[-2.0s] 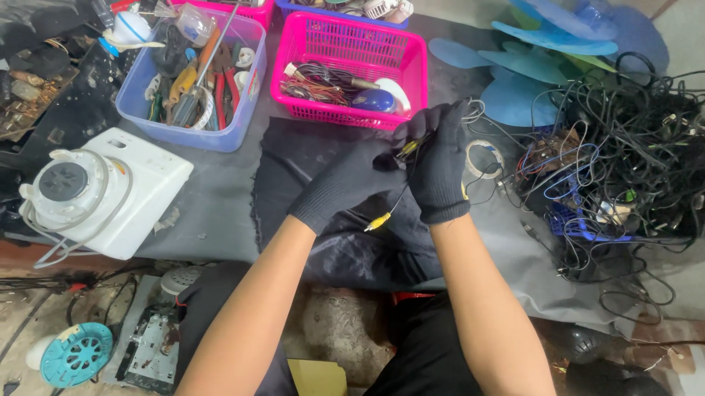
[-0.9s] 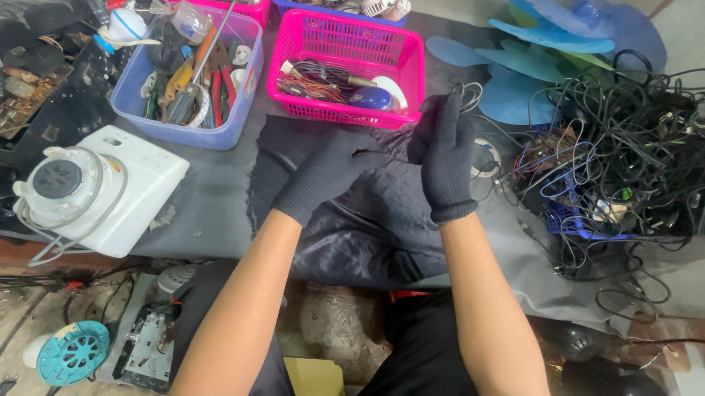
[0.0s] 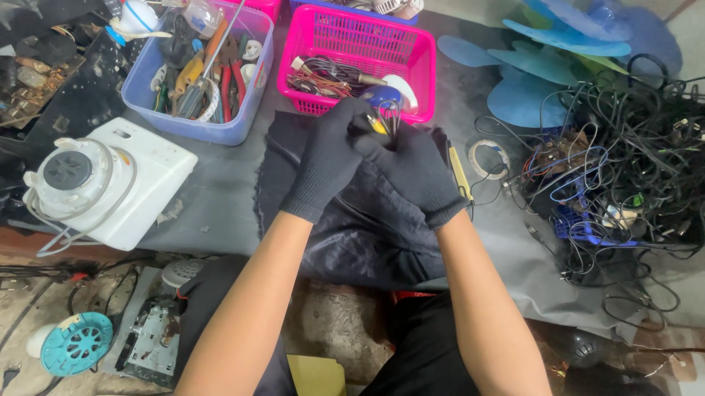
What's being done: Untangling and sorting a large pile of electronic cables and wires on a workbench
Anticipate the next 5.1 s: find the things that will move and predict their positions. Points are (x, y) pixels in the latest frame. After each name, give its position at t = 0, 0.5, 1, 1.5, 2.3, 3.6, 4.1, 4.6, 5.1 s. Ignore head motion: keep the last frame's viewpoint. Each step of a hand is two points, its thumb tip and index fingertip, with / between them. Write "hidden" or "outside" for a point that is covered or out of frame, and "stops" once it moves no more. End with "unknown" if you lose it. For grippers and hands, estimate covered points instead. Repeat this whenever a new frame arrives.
thin black cable with yellow plugs: (382, 123) (384, 125) (389, 144) (393, 159) hidden (412, 156) (415, 136) (407, 123) (415, 128)
roll of clear tape: (488, 160) (488, 160) (488, 160) (488, 160) (488, 160) hidden (463, 131) (440, 119) (434, 119)
left hand: (371, 121)/(370, 125) (382, 146)/(393, 93) (396, 169)/(392, 154) (377, 162)/(365, 165) (399, 170)/(394, 155) (404, 157)/(389, 155) (417, 135)/(397, 136) (426, 147)/(423, 113) (429, 150)/(421, 119)
right hand: (357, 141)/(374, 147) (397, 138)/(399, 117) (392, 128)/(397, 161) (395, 147)/(407, 163) (401, 157)/(403, 150) (467, 155)/(471, 149) (470, 127)/(473, 124) (447, 110)/(449, 112) (435, 103)/(433, 106)

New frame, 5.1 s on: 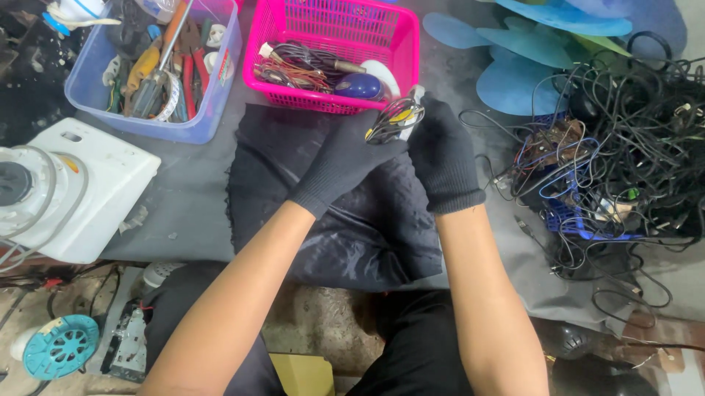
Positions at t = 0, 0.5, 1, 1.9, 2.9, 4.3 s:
thin black cable with yellow plugs: (393, 121) (368, 101) (361, 97) (343, 83) (369, 105) (385, 106)
roll of clear tape: (412, 112) (387, 112) (376, 106) (362, 127) (362, 137) (375, 136)
left hand: (409, 145)/(399, 112) (392, 119)/(380, 114) (394, 102)/(379, 102) (341, 89)/(333, 105) (357, 102)/(333, 105) (382, 135)/(360, 131)
right hand: (413, 94)/(412, 96) (412, 107)/(408, 102) (364, 129)/(378, 138) (379, 112)/(384, 112) (360, 122)/(366, 112) (373, 122)/(379, 113)

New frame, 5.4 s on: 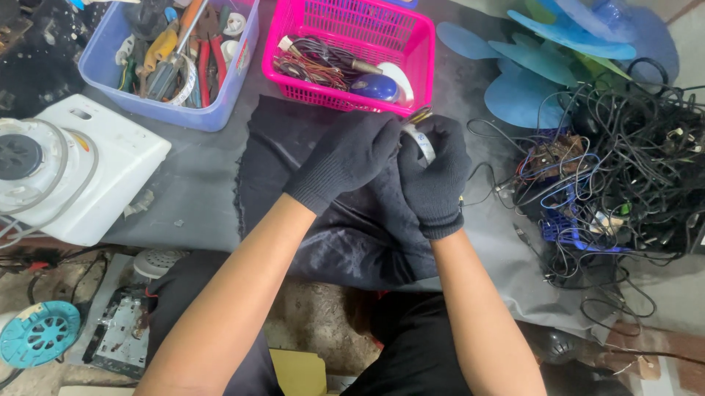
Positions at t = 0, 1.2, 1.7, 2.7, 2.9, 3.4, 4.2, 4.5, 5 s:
thin black cable with yellow plugs: (414, 118) (412, 114) (407, 114) (409, 116) (410, 116) (402, 108) (401, 112) (378, 97) (373, 99)
roll of clear tape: (418, 145) (419, 147) (413, 144) (415, 145) (416, 145) (407, 144) (405, 153) (411, 144) (394, 153)
left hand: (404, 130)/(395, 129) (401, 118)/(386, 119) (397, 114)/(382, 128) (406, 118)/(385, 131) (403, 126)/(388, 129) (391, 122)/(385, 119) (391, 120)/(374, 122) (376, 106)/(361, 120) (358, 113)/(350, 121)
right hand: (405, 133)/(426, 127) (403, 129)/(426, 127) (399, 128)/(421, 127) (399, 130)/(419, 127) (404, 131)/(421, 127) (394, 129)/(416, 125) (412, 130)/(414, 133) (419, 130)/(423, 126) (369, 165)/(373, 157)

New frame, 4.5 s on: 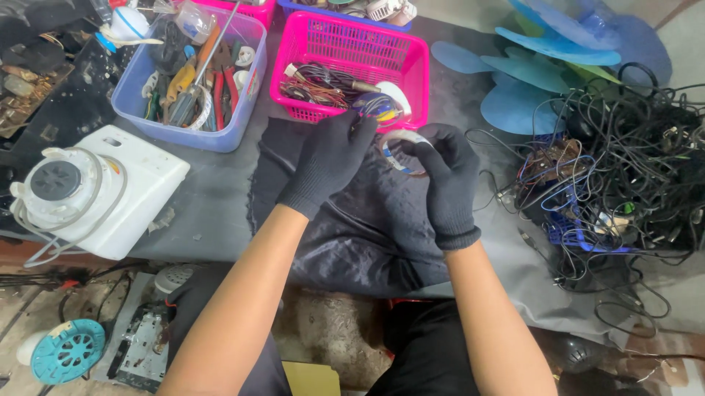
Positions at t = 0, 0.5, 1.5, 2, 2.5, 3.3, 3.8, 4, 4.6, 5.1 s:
thin black cable with yellow plugs: (374, 112) (370, 115) (379, 146) (359, 125) (374, 128) (387, 127) (389, 134) (390, 133) (394, 134) (395, 137)
roll of clear tape: (405, 153) (395, 163) (390, 171) (394, 165) (397, 160) (396, 165) (392, 163) (393, 162) (397, 166) (395, 169)
left hand: (373, 120)/(360, 134) (357, 127)/(349, 135) (377, 152)/(367, 154) (347, 137)/(338, 140) (362, 134)/(350, 147) (376, 145)/(379, 129) (366, 157)/(367, 140) (361, 160)/(366, 143) (362, 164)/(371, 148) (365, 164)/(372, 148)
right hand: (411, 139)/(416, 136) (371, 176)/(374, 169) (384, 153)/(388, 145) (383, 183)/(395, 162) (390, 181)/(395, 167) (409, 153)/(409, 164) (401, 147)/(398, 166) (402, 145)/(400, 162) (400, 141)/(394, 159) (398, 139)/(390, 158)

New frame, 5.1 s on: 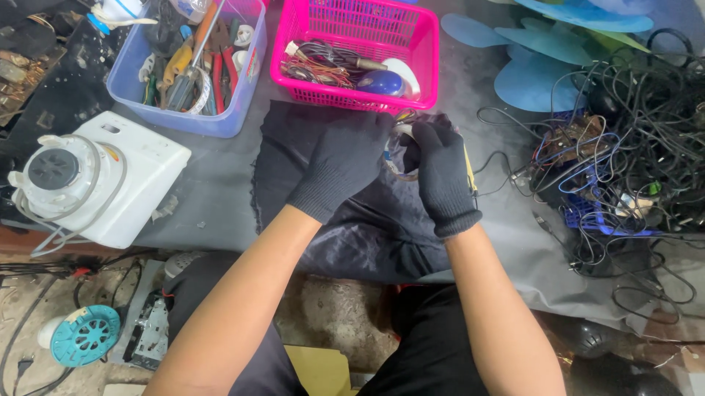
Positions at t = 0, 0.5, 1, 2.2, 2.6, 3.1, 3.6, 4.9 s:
thin black cable with yellow plugs: (403, 117) (406, 116) (414, 117) (412, 119) (412, 119) (409, 111) (402, 110) (423, 145)
roll of clear tape: (403, 151) (404, 150) (405, 152) (407, 152) (407, 148) hidden hidden (403, 123)
left hand: (372, 147)/(379, 129) (380, 148)/(377, 134) (376, 155)/(391, 130) (398, 132)/(391, 130) (392, 139)/(394, 126) (393, 126)/(394, 119) (403, 112)/(404, 109) (408, 140)/(408, 134)
right hand: (406, 119)/(398, 139) (401, 131)/(399, 147) (403, 123)/(404, 142) (401, 143)/(409, 130) (398, 138)/(402, 145) (397, 130)/(393, 142) (393, 140)/(398, 137) (391, 145)/(394, 124)

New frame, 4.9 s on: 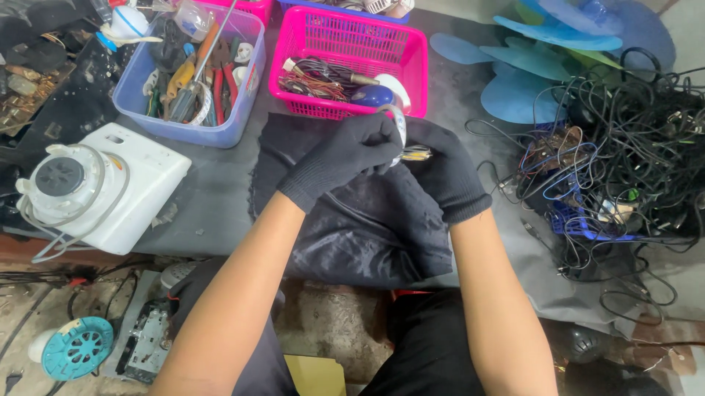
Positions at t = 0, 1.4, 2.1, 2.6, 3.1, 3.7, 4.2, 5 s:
thin black cable with yellow plugs: (413, 154) (398, 144) (380, 135) (382, 111) (388, 108) (409, 164) (403, 156) (378, 141)
roll of clear tape: (394, 134) (391, 108) (389, 129) (389, 139) (376, 142) (397, 131) (395, 121) (389, 128)
left hand: (399, 150)/(400, 144) (381, 138)/(382, 139) (368, 117)/(367, 132) (364, 104)/(361, 113) (370, 102)/(364, 111) (395, 161)/(384, 167) (388, 155)/(384, 170) (368, 126)/(373, 114)
right hand: (384, 155)/(386, 135) (397, 120)/(414, 86) (377, 131)/(390, 135) (374, 129)/(378, 169) (377, 144)/(367, 135) (406, 125)/(396, 118) (398, 123)/(404, 107) (389, 137)/(390, 131)

